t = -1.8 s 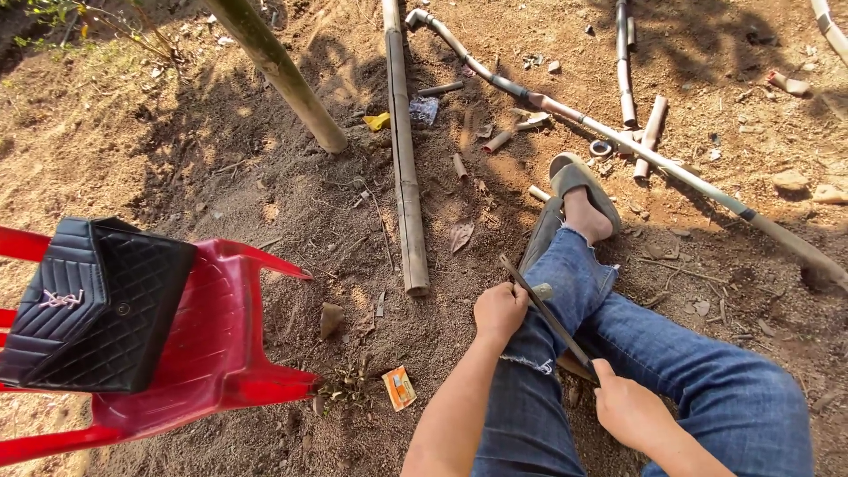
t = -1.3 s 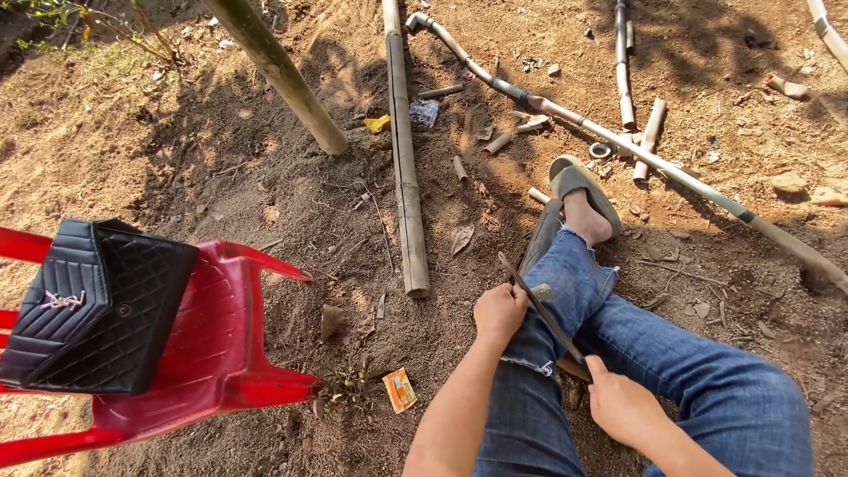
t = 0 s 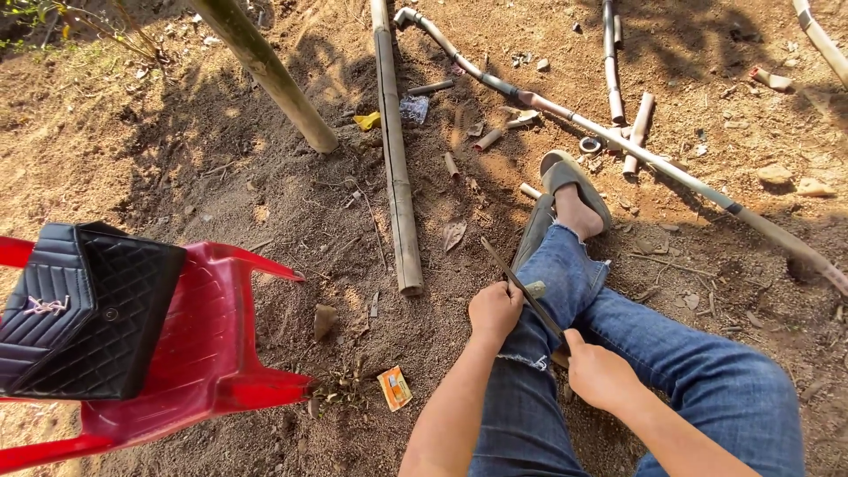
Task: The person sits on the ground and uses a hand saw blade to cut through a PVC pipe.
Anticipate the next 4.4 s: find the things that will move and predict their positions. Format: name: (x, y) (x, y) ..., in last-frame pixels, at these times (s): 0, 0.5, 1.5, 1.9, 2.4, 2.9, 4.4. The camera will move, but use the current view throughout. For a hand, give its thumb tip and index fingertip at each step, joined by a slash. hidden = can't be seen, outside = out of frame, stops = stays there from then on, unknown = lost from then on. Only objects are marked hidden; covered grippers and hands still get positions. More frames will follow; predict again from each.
hand saw blade with black handle: (530, 298) (531, 300) (530, 305) (539, 318) (542, 317) (543, 317) (513, 310)
short grey PVC pipe: (530, 290) (532, 293) (530, 296) (528, 294) (531, 294) (531, 293) (492, 278)
left hand: (512, 285)/(508, 302) (514, 290)/(509, 304) (513, 291)/(506, 306) (510, 289)/(504, 305) (512, 289)/(507, 306) (513, 288)/(506, 305) (475, 275)/(474, 288)
right hand: (573, 358)/(574, 337) (574, 360)/(575, 338) (576, 367)/(577, 345) (587, 388)/(589, 368) (592, 387)/(593, 366) (592, 390)/(595, 367) (560, 384)/(558, 358)

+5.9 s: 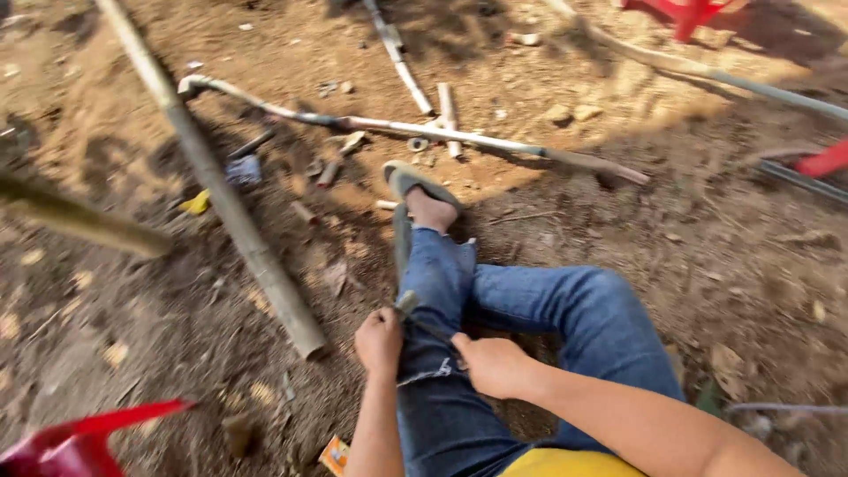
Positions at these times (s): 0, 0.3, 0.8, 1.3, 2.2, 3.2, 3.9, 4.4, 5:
hand saw blade with black handle: (424, 327) (437, 321) (442, 309) (443, 309) (462, 318) (451, 314) (437, 307) (443, 309) (432, 303)
short grey PVC pipe: (403, 306) (425, 308) (435, 299) stops
left hand: (386, 311)/(391, 321) (410, 310)/(410, 329) (418, 303)/(421, 320) (418, 302)/(421, 319) (414, 299)/(418, 315) (410, 302)/(415, 317) (414, 303)/(419, 318) stops
right hand: (473, 369)/(466, 348) (486, 353)/(478, 333) (505, 349)/(497, 328) (507, 351)/(501, 333) (527, 361)/(520, 338) (522, 361)/(515, 338) (499, 344)/(493, 326) (508, 348)/(502, 331) (493, 342)/(486, 320)

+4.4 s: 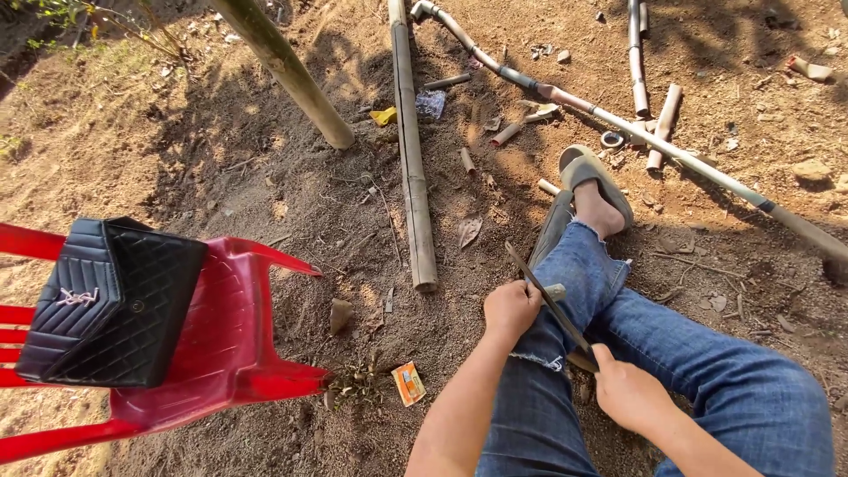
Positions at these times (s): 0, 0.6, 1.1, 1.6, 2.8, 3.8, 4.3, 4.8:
hand saw blade with black handle: (553, 305) (544, 294) (546, 299) (547, 302) (541, 286) (549, 294) (543, 303) (545, 305)
right hand: (600, 377)/(602, 357) (588, 362)/(591, 339) (595, 369)/(596, 346) (591, 374)/(593, 352) (582, 355)/(585, 330) (590, 363)/(592, 340) (589, 374)/(589, 354) (593, 377)/(593, 354)

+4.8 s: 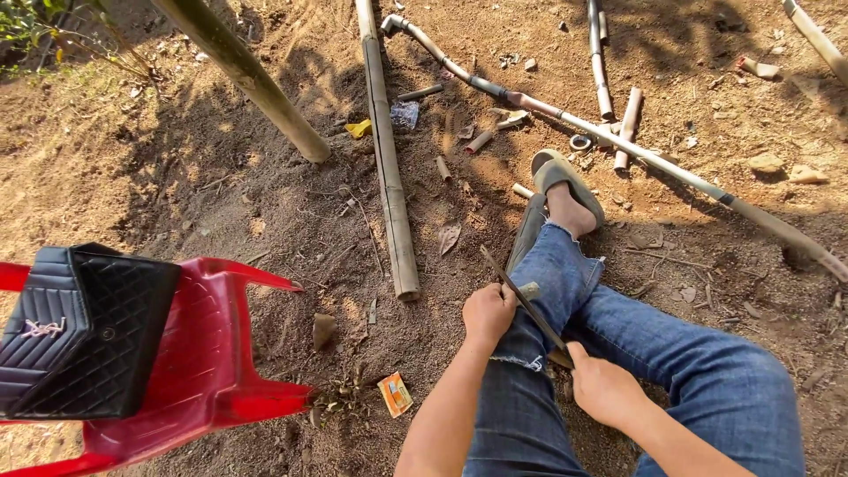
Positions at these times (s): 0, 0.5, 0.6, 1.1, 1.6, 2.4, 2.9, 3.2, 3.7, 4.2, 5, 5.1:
hand saw blade with black handle: (527, 306) (537, 316) (525, 297) (533, 308) (544, 327) (524, 292) (517, 287) (547, 329) (549, 329) (541, 317) (533, 315) (525, 302)
right hand: (577, 374)/(576, 352) (589, 389)/(590, 366) (571, 361)/(572, 339) (582, 378)/(584, 357) (594, 404)/(595, 380) (561, 359)/(567, 345) (556, 348)/(562, 335) (598, 406)/(603, 391) (601, 408)/(603, 388) (589, 395)/(595, 373) (576, 386)/(578, 367) (564, 368)/(567, 351)

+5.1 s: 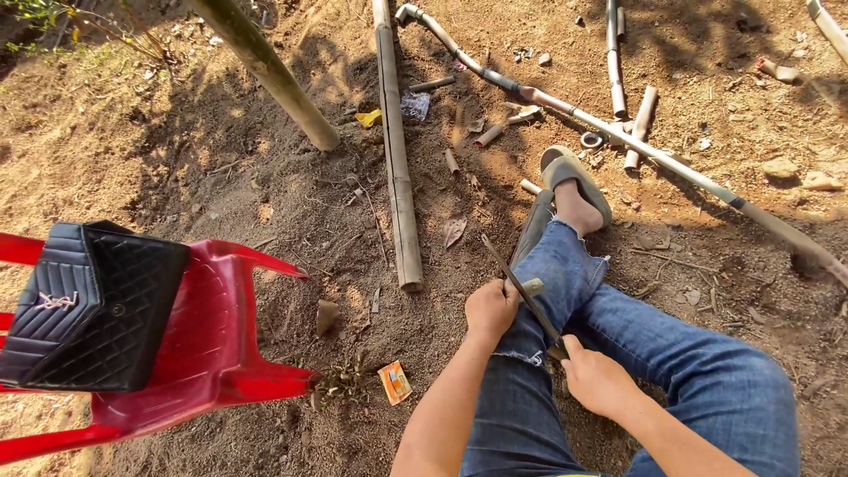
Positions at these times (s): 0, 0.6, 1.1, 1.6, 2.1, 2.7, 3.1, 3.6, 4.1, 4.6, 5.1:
hand saw blade with black handle: (529, 298) (531, 303) (531, 299) (536, 298) (537, 298) (569, 283) (537, 288) (534, 292) (535, 304) (536, 307) (541, 311)
short grey PVC pipe: (529, 288) (528, 284) (530, 285) (534, 283) (531, 280) (521, 263) (523, 261) (528, 269) (527, 283) stops
left hand: (509, 283)/(502, 299) (506, 283)/(502, 297) (509, 283)/(504, 300) (514, 281)/(508, 296) (510, 279)/(506, 295) (503, 263)/(505, 276) (500, 264)/(505, 277) (506, 267)/(505, 287) (507, 279)/(502, 294) stops
right hand: (566, 365)/(570, 347) (574, 374)/(576, 356) (574, 370)/(578, 353) (572, 373)/(580, 353) (584, 370)/(586, 349) (614, 384)/(620, 346) (593, 361)/(585, 341) (592, 376)/(577, 328) (587, 380)/(575, 332) (586, 379)/(588, 353) (593, 383)/(594, 363)

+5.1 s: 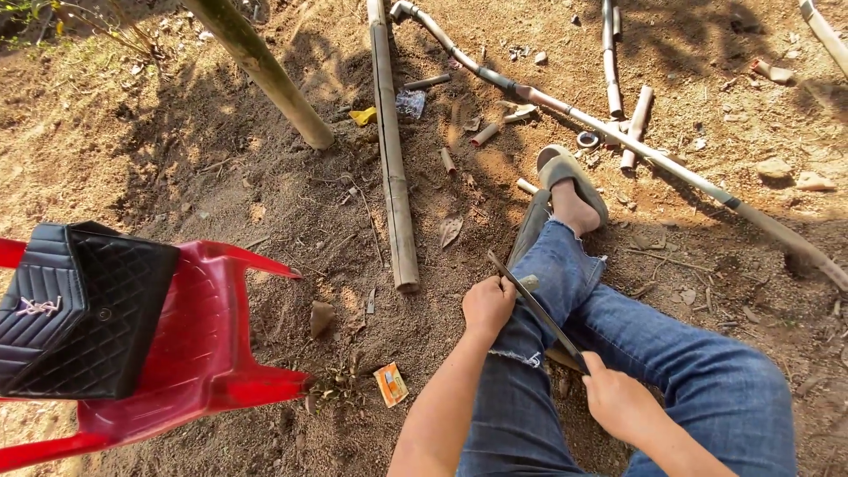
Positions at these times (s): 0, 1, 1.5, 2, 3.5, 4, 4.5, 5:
hand saw blade with black handle: (538, 310) (540, 309) (535, 303) (527, 296) (527, 296) (527, 296) (527, 296) (534, 303)
right hand: (589, 382)/(589, 362) (596, 387)/(595, 365) (589, 376)/(588, 355) (575, 365)/(574, 348) (572, 362)/(575, 341) (572, 365)/(575, 345) (570, 363)/(573, 343) (580, 369)/(582, 350)

